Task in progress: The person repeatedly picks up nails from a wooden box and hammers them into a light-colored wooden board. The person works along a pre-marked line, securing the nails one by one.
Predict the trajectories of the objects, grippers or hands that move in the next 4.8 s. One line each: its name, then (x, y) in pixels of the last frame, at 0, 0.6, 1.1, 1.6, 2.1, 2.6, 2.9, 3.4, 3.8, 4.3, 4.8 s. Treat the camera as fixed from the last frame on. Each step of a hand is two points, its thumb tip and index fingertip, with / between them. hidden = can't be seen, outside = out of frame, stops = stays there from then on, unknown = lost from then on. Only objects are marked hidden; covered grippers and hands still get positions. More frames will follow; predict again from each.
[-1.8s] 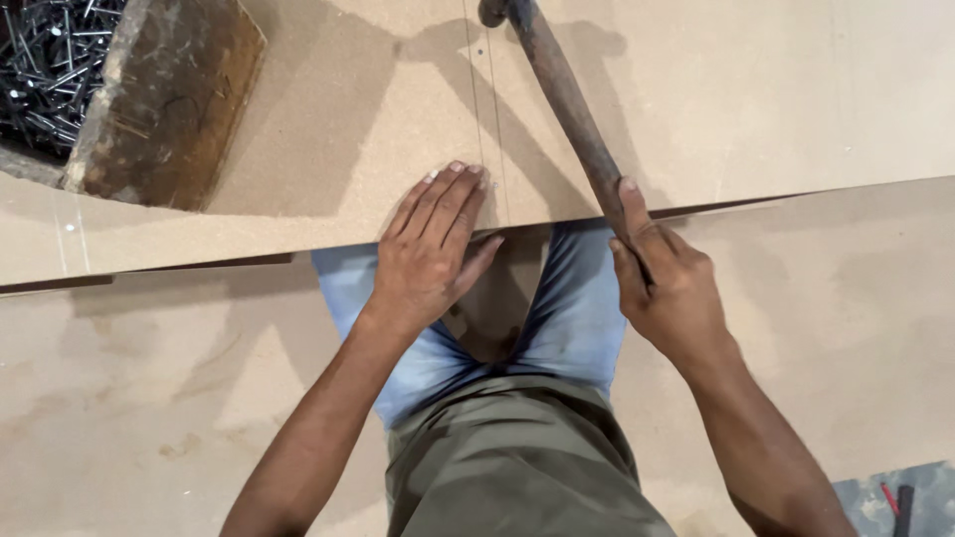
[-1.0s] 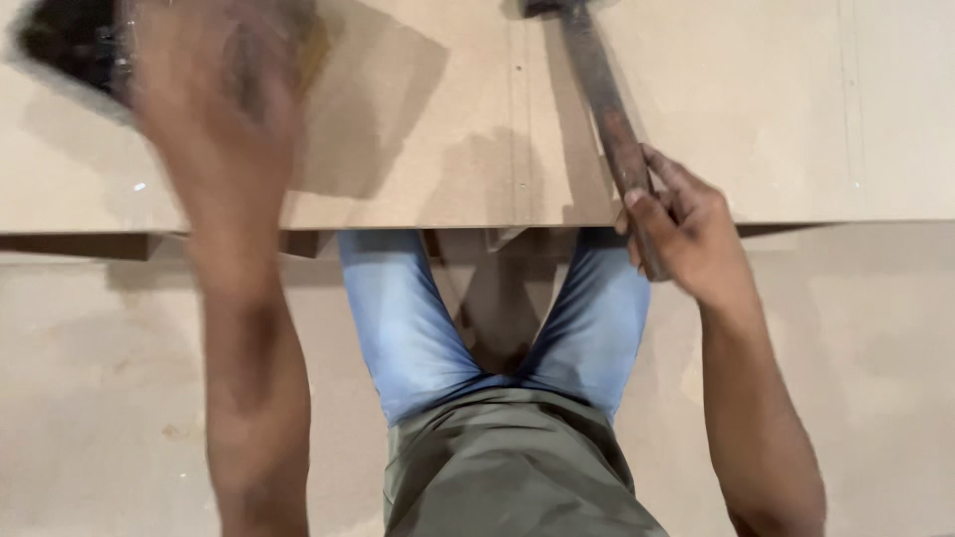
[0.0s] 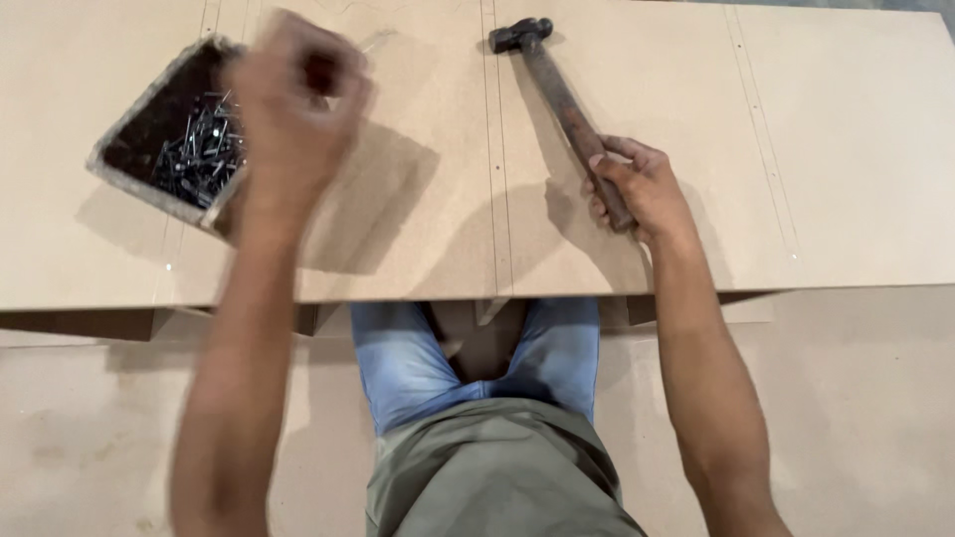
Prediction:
ball-peen hammer with wooden handle: (571, 119) (580, 92) (583, 96) (584, 93) (582, 94) (582, 93) (584, 91) (625, 71) (646, 93) (624, 112) (620, 110)
left hand: (351, 68)/(344, 69) (490, 106)/(490, 99) (492, 113)/(491, 110) stops
right hand: (594, 161)/(591, 142) (599, 138)/(591, 132) (598, 140)/(593, 131) (599, 137)/(594, 131) (597, 138)/(591, 130) (598, 138)/(595, 132) (600, 139)/(594, 131) (620, 141)/(619, 133) (636, 152)/(639, 152) (628, 169)/(631, 176) (639, 168)/(651, 170)

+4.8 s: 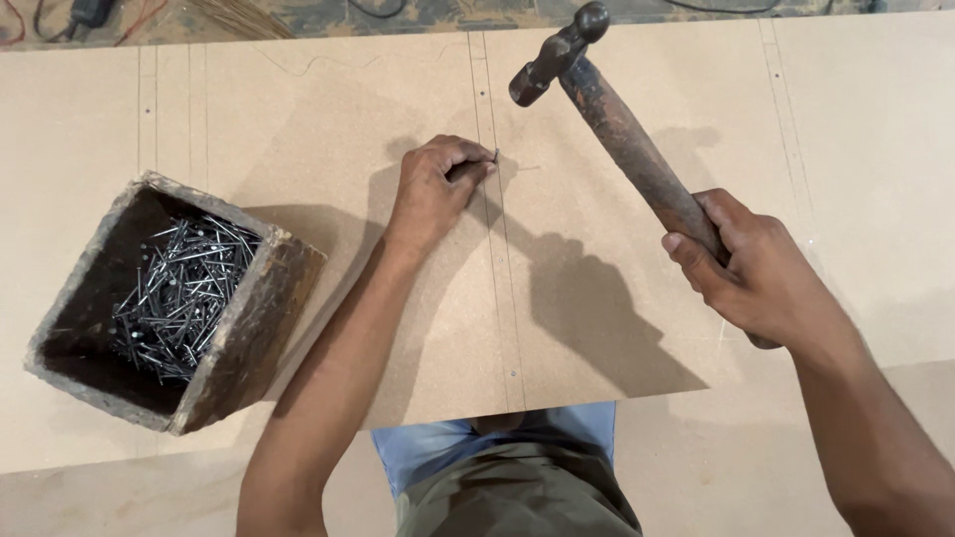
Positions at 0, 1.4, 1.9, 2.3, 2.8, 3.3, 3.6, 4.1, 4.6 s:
ball-peen hammer with wooden handle: (645, 172) (605, 192) (628, 176) (621, 174) (704, 151) (743, 142) (679, 131) (769, 87) (573, 179)
left hand: (491, 169)/(493, 163) (493, 172)/(494, 163) (492, 171)/(493, 161) (488, 170)/(489, 161) (486, 174)/(487, 167) (474, 170)/(476, 162) (455, 214)/(461, 202) (459, 249)/(466, 225) (461, 251)/(466, 226)
right hand: (670, 241)/(683, 239) (648, 256)/(674, 237) (661, 253)/(688, 232) (657, 257)/(685, 236) (677, 240)/(710, 225) (665, 233)/(698, 203) (683, 211)/(711, 196) (672, 199)/(691, 180) (619, 224)/(646, 202)

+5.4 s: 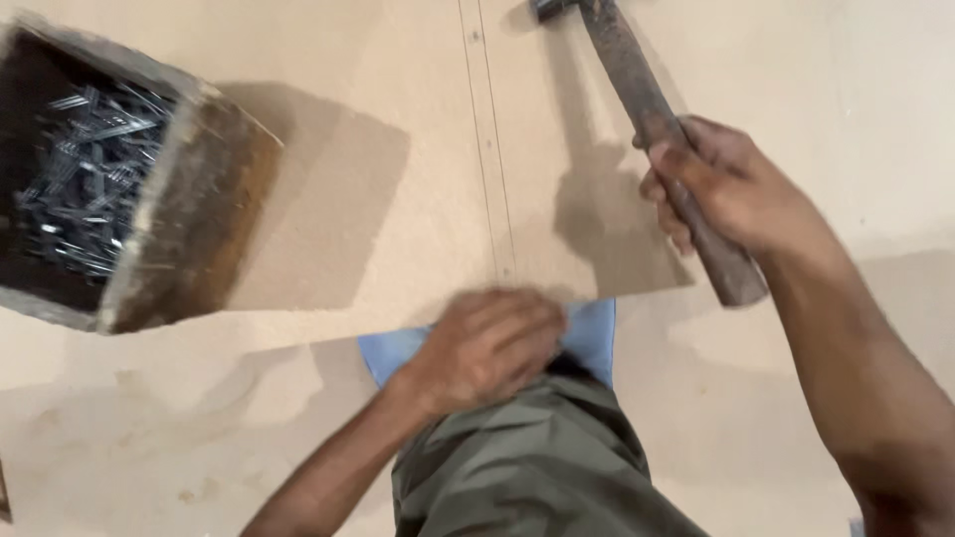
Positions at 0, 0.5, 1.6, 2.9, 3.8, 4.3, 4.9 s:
ball-peen hammer with wooden handle: (660, 134) (641, 128) (641, 128) (597, 95) (646, 55) (588, 90) (590, 93)
left hand: (534, 338)/(537, 321) (443, 299)/(439, 296) (490, 278)/(484, 264) (466, 176)/(468, 125) (463, 174)/(464, 118) stops
right hand: (651, 156)/(653, 140) (550, 340)/(544, 333) (658, 210)/(691, 145) (639, 163)/(634, 66) (637, 143)/(659, 46) (630, 155)/(626, 65) (624, 162)/(619, 76)

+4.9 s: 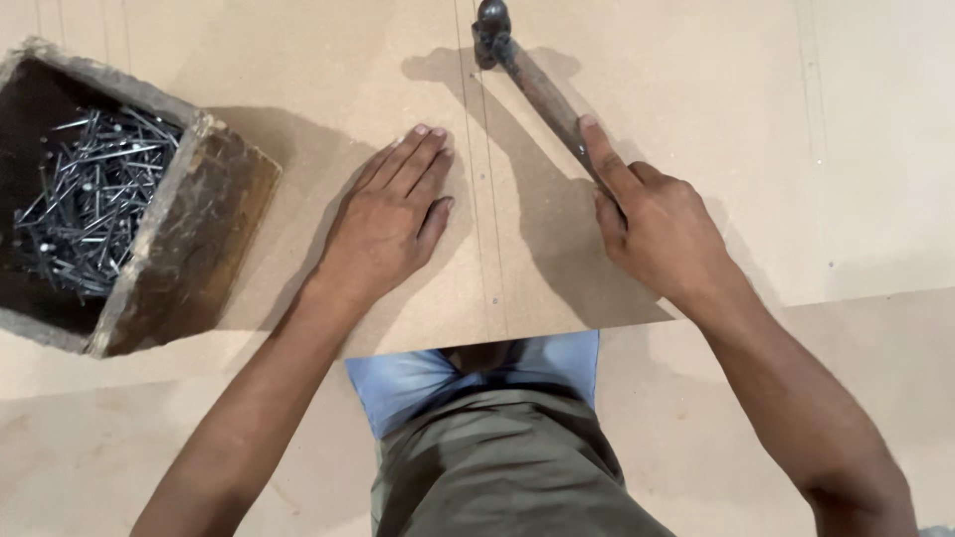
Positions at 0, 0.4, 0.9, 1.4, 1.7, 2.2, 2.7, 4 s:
ball-peen hammer with wooden handle: (570, 131) (572, 130) (563, 131) (581, 178) (579, 187) (572, 187) (578, 195) (713, 179)
wooden box of nails: (113, 201) (113, 201) (113, 201) (113, 201) (113, 201) (113, 201) (113, 201) (239, 162)
left hand: (446, 205)/(448, 151) (447, 206)/(448, 155) (450, 209)/(448, 159) (436, 235)/(423, 190) (435, 251)/(423, 217) (438, 253)/(430, 224) (439, 255)/(429, 224) (326, 168)/(283, 118)
right hand: (604, 198)/(597, 117) (606, 203)/(597, 120) (602, 201)/(598, 123) (579, 201)/(583, 132) (590, 189)/(581, 146) (560, 127)/(583, 108) (566, 184)/(566, 115) (672, 206)/(722, 166)

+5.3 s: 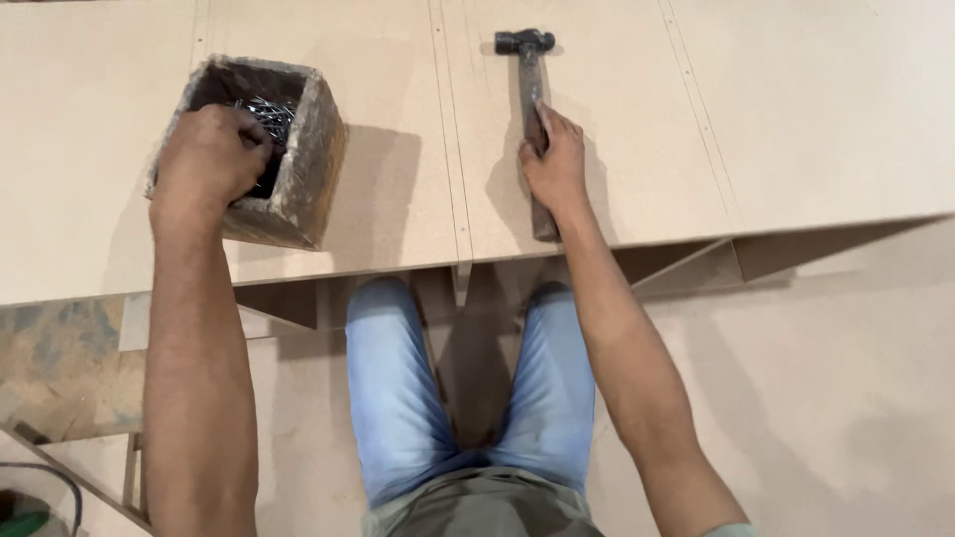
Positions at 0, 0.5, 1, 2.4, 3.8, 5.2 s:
ball-peen hammer with wooden handle: (534, 131) (587, 140) (605, 190) (592, 150) stops
wooden box of nails: (254, 152) (299, 159) (244, 139) stops
left hand: (267, 153)/(265, 140) (268, 156)/(263, 148) (196, 133)/(195, 117) (511, 159)/(508, 153) (511, 171)/(505, 166) (510, 171)/(505, 164)
right hand: (533, 149)/(546, 105) (577, 152)/(582, 129) (598, 199)/(609, 160) (579, 164)/(608, 111) (579, 165)/(606, 115) (578, 167)/(605, 118)

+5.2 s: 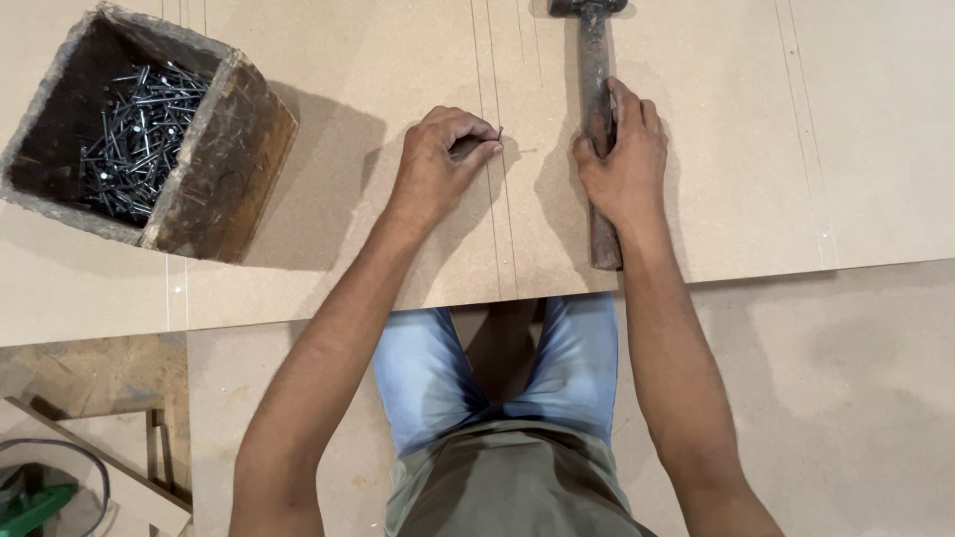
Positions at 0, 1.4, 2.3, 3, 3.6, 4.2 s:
ball-peen hammer with wooden handle: (598, 128) (595, 130) (597, 131) (648, 189) (669, 152) (606, 193)
right hand: (581, 141)/(616, 81) (581, 140)/(615, 84) (582, 141)/(615, 87) (642, 231)/(642, 178) (678, 231)/(701, 205) (643, 243)/(667, 221)

